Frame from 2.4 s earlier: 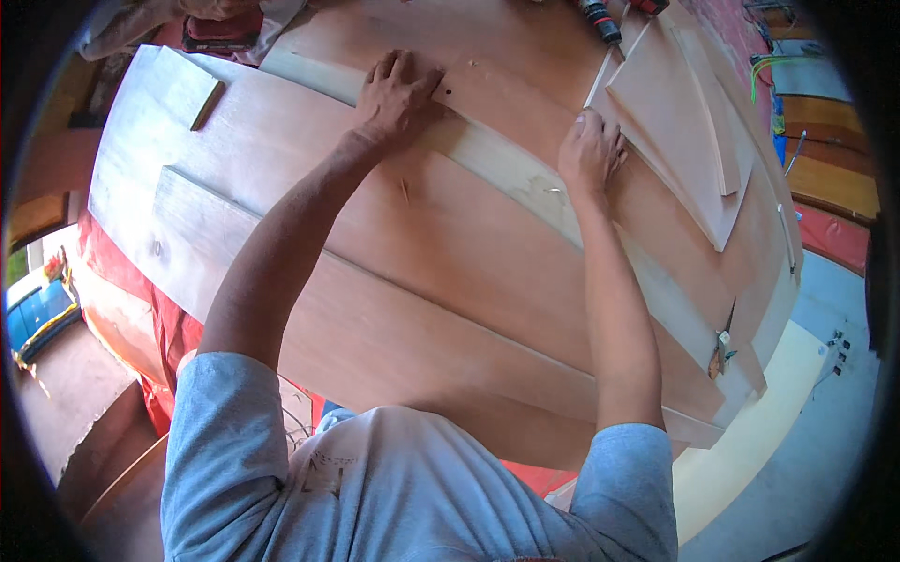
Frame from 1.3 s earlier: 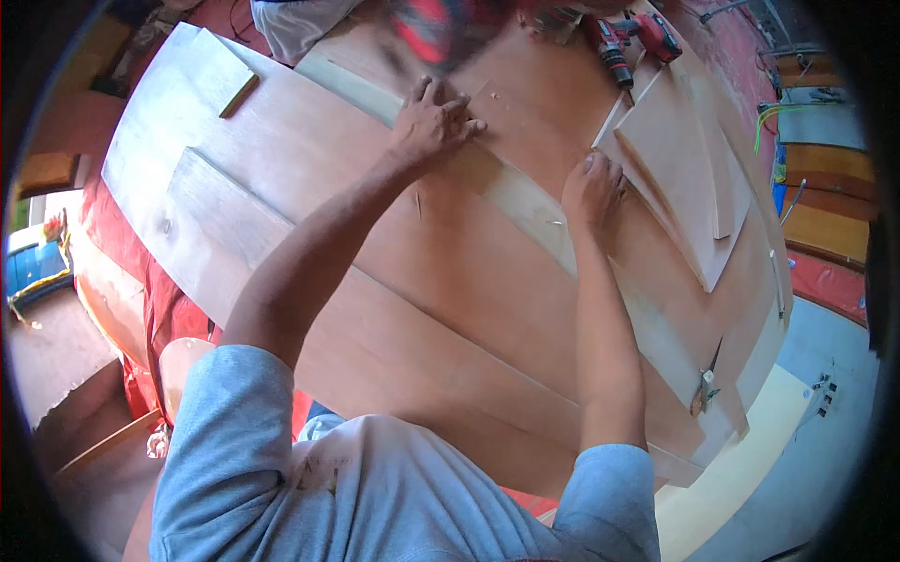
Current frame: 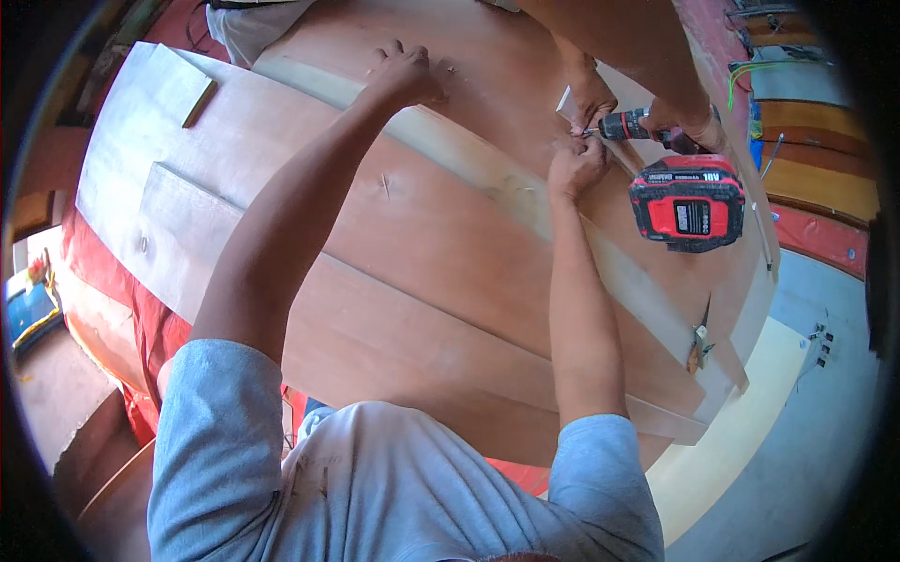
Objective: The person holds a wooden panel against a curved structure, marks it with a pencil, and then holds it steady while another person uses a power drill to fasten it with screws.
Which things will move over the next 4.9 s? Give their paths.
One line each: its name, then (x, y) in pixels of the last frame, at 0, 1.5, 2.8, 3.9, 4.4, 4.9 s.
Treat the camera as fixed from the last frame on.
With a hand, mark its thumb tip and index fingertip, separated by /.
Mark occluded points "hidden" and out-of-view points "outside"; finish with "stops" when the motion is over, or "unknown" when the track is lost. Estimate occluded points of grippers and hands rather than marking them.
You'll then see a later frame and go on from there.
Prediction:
thin rectangular plywood panel: (495, 112) (521, 132) (507, 135) (488, 110) (475, 106) (485, 105)
left hand: (433, 97)/(422, 59) (442, 91)/(430, 50) (435, 90)/(440, 57) (436, 96)/(399, 50) stops
right hand: (578, 137)/(576, 135) (471, 99)/(476, 86) (593, 157)/(591, 154) (546, 111)/(555, 104) (444, 61)/(457, 66) (526, 117)/(539, 103)

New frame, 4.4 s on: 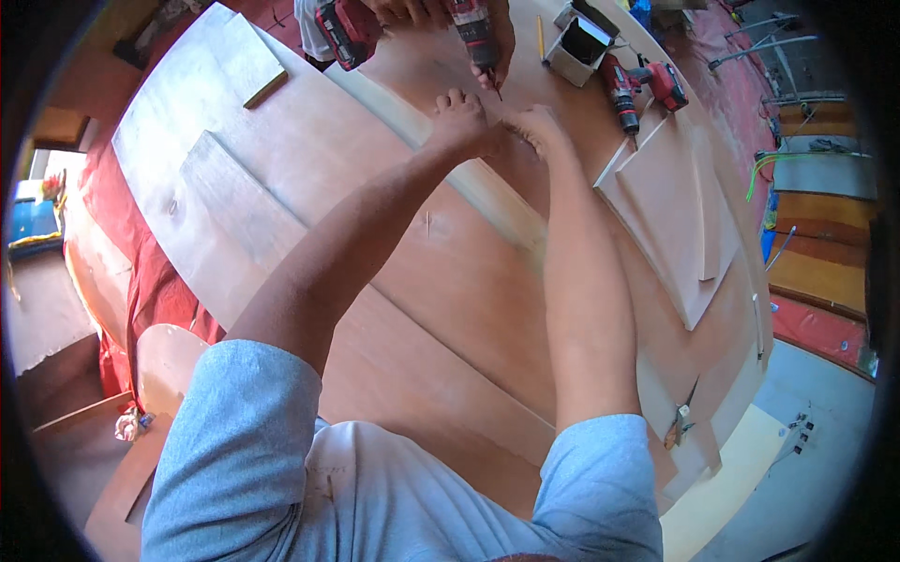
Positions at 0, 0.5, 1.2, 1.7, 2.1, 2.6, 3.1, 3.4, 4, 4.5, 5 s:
right hand: (502, 117)/(512, 123) (565, 187)/(579, 175) stops

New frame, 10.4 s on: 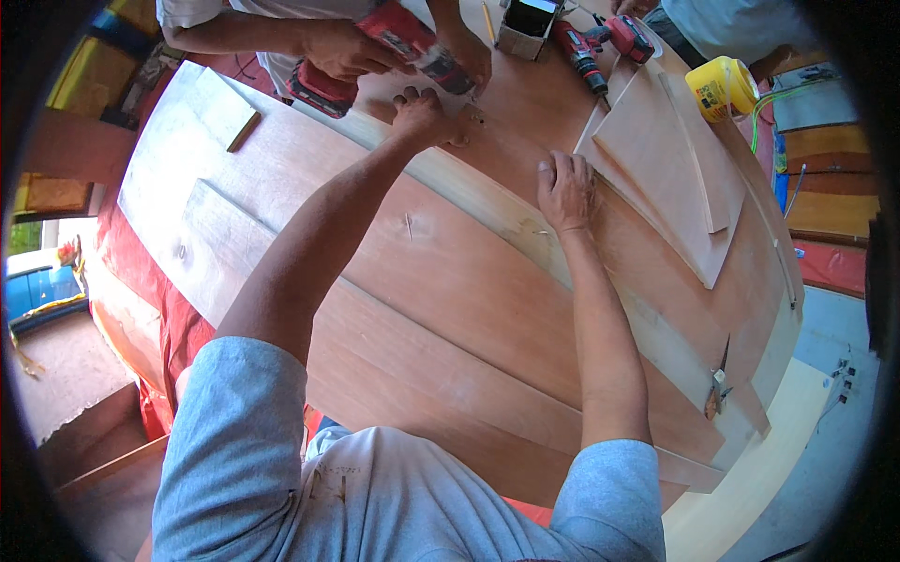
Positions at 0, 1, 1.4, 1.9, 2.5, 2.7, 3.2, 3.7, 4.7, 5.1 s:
thin rectangular plywood panel: (499, 150) (515, 158) (504, 162) (522, 163) (515, 168) (520, 173) (519, 168) (509, 161) (528, 150) (508, 168)
left hand: (458, 137)/(429, 96) (460, 145)/(440, 95) (548, 210)/(560, 196) (546, 205)/(551, 202) (549, 206)/(567, 165) (536, 206)/(546, 169) (534, 210)/(533, 180) (563, 209)/(548, 186) (572, 223)/(567, 192) (577, 215)/(569, 195)
right hand: (541, 160)/(554, 149) (578, 174)/(580, 166) (579, 170)/(580, 166) (620, 188)/(617, 179) (600, 201)/(601, 194) (578, 217)/(596, 190) (558, 232)/(587, 186) (578, 205)/(593, 184) (578, 181)/(582, 182) (583, 182)/(589, 181)

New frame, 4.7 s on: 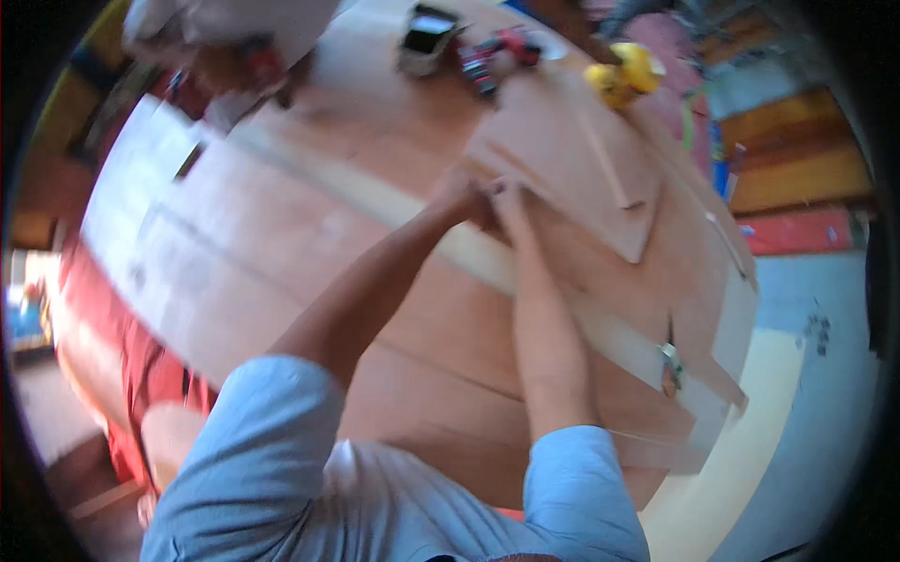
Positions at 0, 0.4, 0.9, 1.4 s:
thin rectangular plywood panel: (433, 162) (414, 179) (424, 170) (431, 176)
left hand: (479, 221)/(473, 195) (478, 210)/(470, 193) (393, 202)/(406, 178) (404, 163)/(413, 151)

